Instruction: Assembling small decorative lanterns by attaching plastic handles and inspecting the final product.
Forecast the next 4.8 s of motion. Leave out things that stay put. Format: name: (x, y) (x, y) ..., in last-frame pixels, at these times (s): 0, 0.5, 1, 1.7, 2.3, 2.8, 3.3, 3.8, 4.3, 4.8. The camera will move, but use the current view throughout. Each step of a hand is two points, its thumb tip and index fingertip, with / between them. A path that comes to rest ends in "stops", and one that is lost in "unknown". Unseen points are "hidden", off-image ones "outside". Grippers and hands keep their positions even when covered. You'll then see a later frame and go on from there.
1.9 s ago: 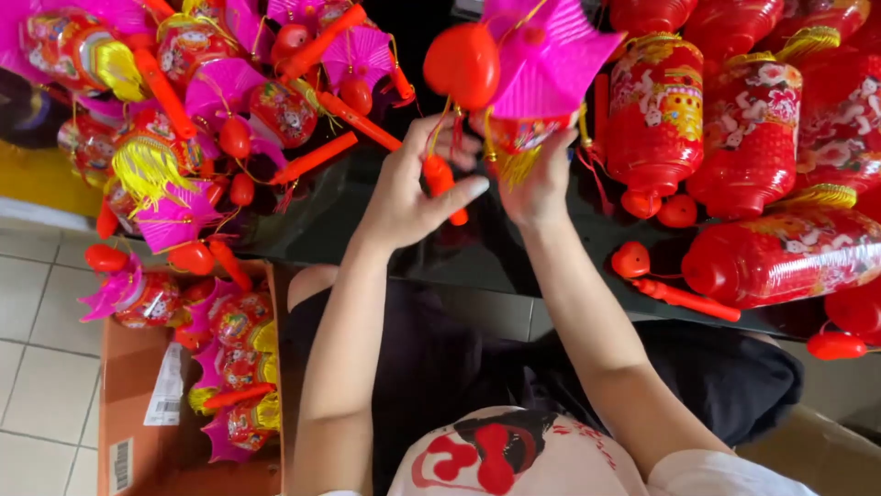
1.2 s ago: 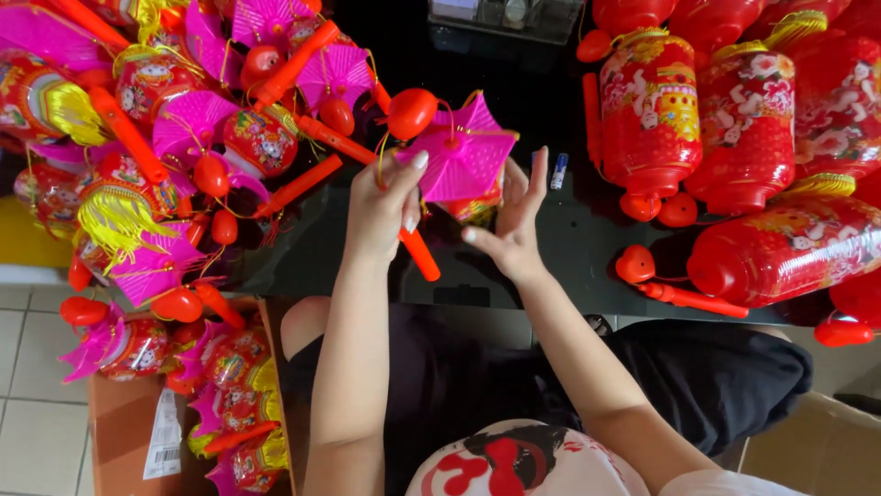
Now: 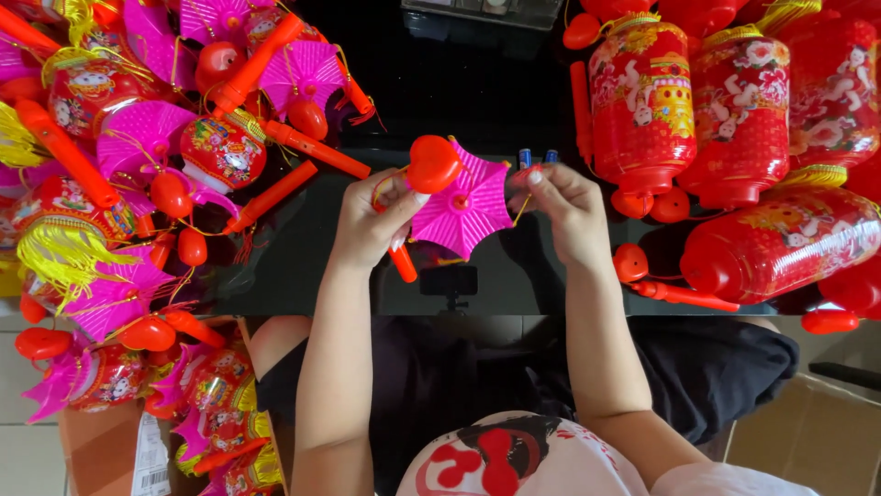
small red lantern with pink roof, heart charm and stick handle: (458, 207) (444, 247) (454, 219) (463, 169) (424, 159) (432, 174) (441, 185) (454, 171) (426, 169) (435, 171)
left hand: (427, 197)/(415, 216) (419, 215)/(413, 233) (412, 189)/(410, 215) (436, 208)/(416, 175) (445, 203)/(408, 149) (422, 217)/(418, 192) (422, 222)/(425, 204) (421, 211)/(411, 148) (442, 222)/(405, 147) (449, 217)/(413, 147)
right hand: (533, 171)/(519, 179) (476, 201)/(457, 192) (458, 290)/(456, 190) (470, 194)/(493, 135) (428, 231)/(427, 216) (489, 249)/(469, 205) (473, 246)/(440, 215) (468, 232)/(459, 189) (430, 236)/(434, 193) (448, 231)/(450, 183)

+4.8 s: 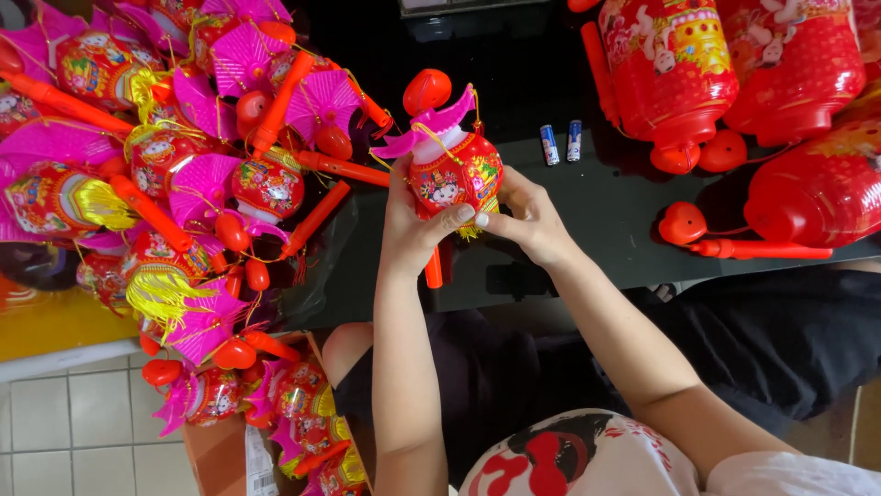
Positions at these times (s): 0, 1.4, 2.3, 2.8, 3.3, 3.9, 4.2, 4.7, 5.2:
small red lantern with pink roof, heart charm and stick handle: (450, 165) (437, 157) (450, 166) (448, 160) (435, 175) (482, 211) (466, 207) (482, 183) (507, 183)
left hand: (471, 207)/(427, 148) (477, 210)/(395, 136) (479, 224)/(419, 145) (496, 225)/(391, 133) (469, 240)/(405, 152) (489, 264)/(464, 176) (487, 254)/(458, 163) (498, 252)/(455, 151) (376, 210)/(393, 106)
right hand: (471, 221)/(467, 175) (487, 216)/(493, 212) (517, 179)/(515, 192) (481, 196)/(494, 182) (513, 219)/(511, 206) (543, 175)/(529, 167) (533, 193)/(527, 156) (509, 239)/(506, 136) (508, 243)/(538, 115)

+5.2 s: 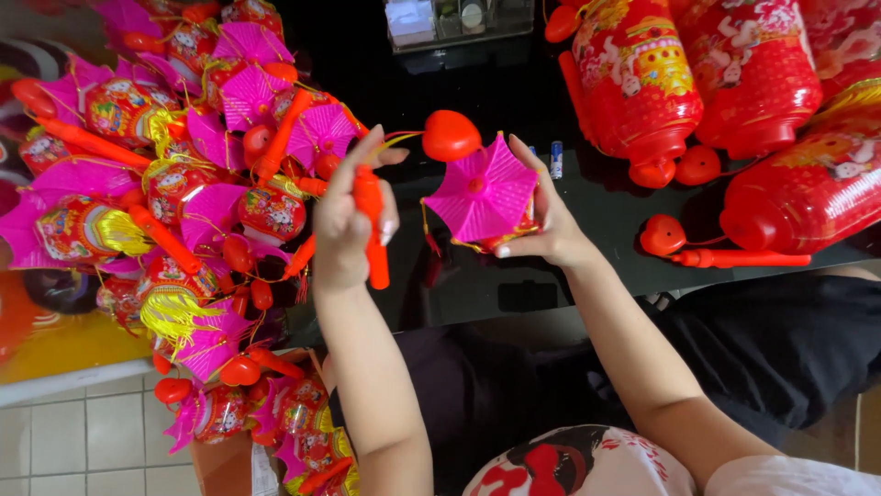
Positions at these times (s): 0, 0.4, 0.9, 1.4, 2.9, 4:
small red lantern with pink roof, heart charm and stick handle: (485, 200) (499, 202) (524, 195) (492, 187) (492, 143) (478, 157)
left hand: (358, 227)/(377, 134) (461, 129)/(466, 107) (427, 76)/(442, 83) (356, 66)/(380, 58) (329, 62)/(348, 46) (296, 18)/(328, 9)
right hand: (492, 256)/(515, 136) (488, 260)/(533, 138) (489, 271)/(551, 181) (519, 205)/(533, 198) (449, 220)/(455, 203) (518, 239)/(526, 240)

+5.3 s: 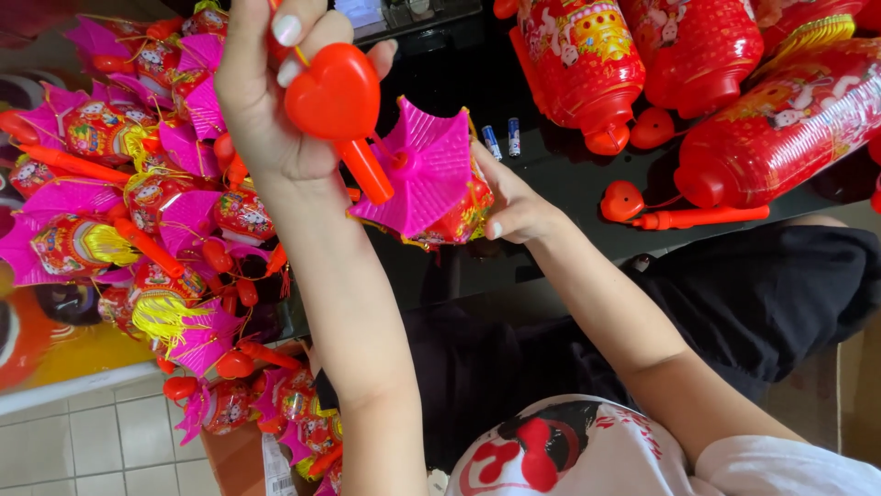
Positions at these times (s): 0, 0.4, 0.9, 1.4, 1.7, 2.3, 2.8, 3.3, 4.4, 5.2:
small red lantern with pink roof, heart charm and stick handle: (434, 182) (444, 160) (477, 129) (447, 144) (439, 144) (408, 148) (412, 157) (408, 161) (384, 152) (399, 171)
left hand: outside/(282, 43) outside (330, 153)/(321, 124) (474, 184)/(417, 133) (454, 185)/(403, 125) (393, 185)/(387, 145) (394, 195)/(395, 146) (387, 203)/(400, 167) (396, 200)/(356, 143) (400, 222)/(378, 149)
right hand: (486, 233)/(434, 134) (461, 233)/(452, 116) (461, 193)/(515, 103) (433, 201)/(471, 117) (440, 226)/(440, 177) (468, 230)/(460, 208) (467, 207)/(494, 169) (466, 200)/(468, 219) (442, 237)/(443, 245) (455, 222)/(439, 146)

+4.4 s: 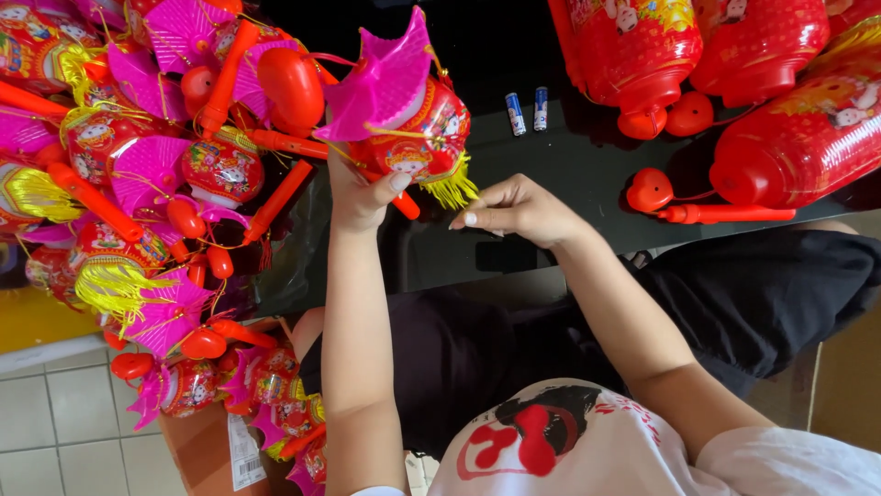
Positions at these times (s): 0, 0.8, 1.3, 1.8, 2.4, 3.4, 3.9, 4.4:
small red lantern with pink roof, heart charm and stick handle: (406, 113) (432, 138) (471, 137) (492, 104) (456, 130) (512, 122) (497, 101) (502, 97)
left hand: (416, 172)/(375, 99) (427, 200)/(411, 108) (447, 195)/(433, 102) (421, 166)/(392, 97) (346, 121)/(359, 102) outside/(340, 21) outside/(337, 3) (525, 56)/outside
right hand: (461, 219)/(461, 227) (483, 203)/(468, 113) (483, 216)/(454, 144) (492, 167)/(496, 101) (432, 194)/(496, 117) (593, 136)/(462, 133) (550, 106)/(466, 107) (549, 101)/(471, 100)

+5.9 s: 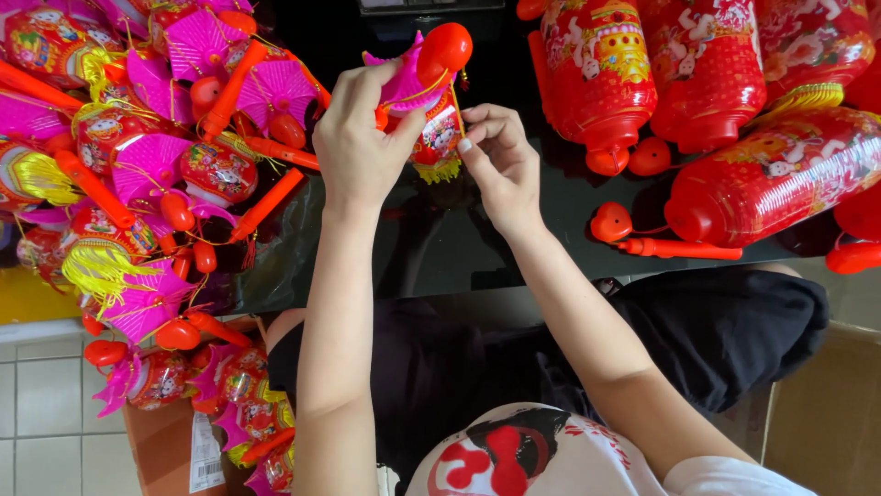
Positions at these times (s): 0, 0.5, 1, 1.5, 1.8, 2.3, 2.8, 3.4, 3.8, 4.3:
small red lantern with pink roof, heart charm and stick handle: (424, 110) (424, 102) (423, 98) (424, 96) (450, 130) (484, 125) (467, 136) (464, 148) (471, 149) (472, 157)
left hand: (407, 101)/(396, 67) (405, 90)/(386, 58) (406, 79)/(383, 49) (397, 77)/(378, 44) (423, 118)/(404, 59) (431, 119)/(414, 51) (334, 113)/(351, 109) (288, 78)/(313, 70) (294, 74)/(319, 69) (312, 75)/(338, 67)
right hand: (467, 142)/(467, 141) (479, 152)/(478, 145) (478, 172)/(476, 167) (490, 170)/(491, 161) (518, 148)/(503, 79) (500, 164)/(483, 102) (450, 194)/(517, 105) (438, 197)/(523, 133) (441, 192)/(529, 141) (436, 200)/(529, 143)

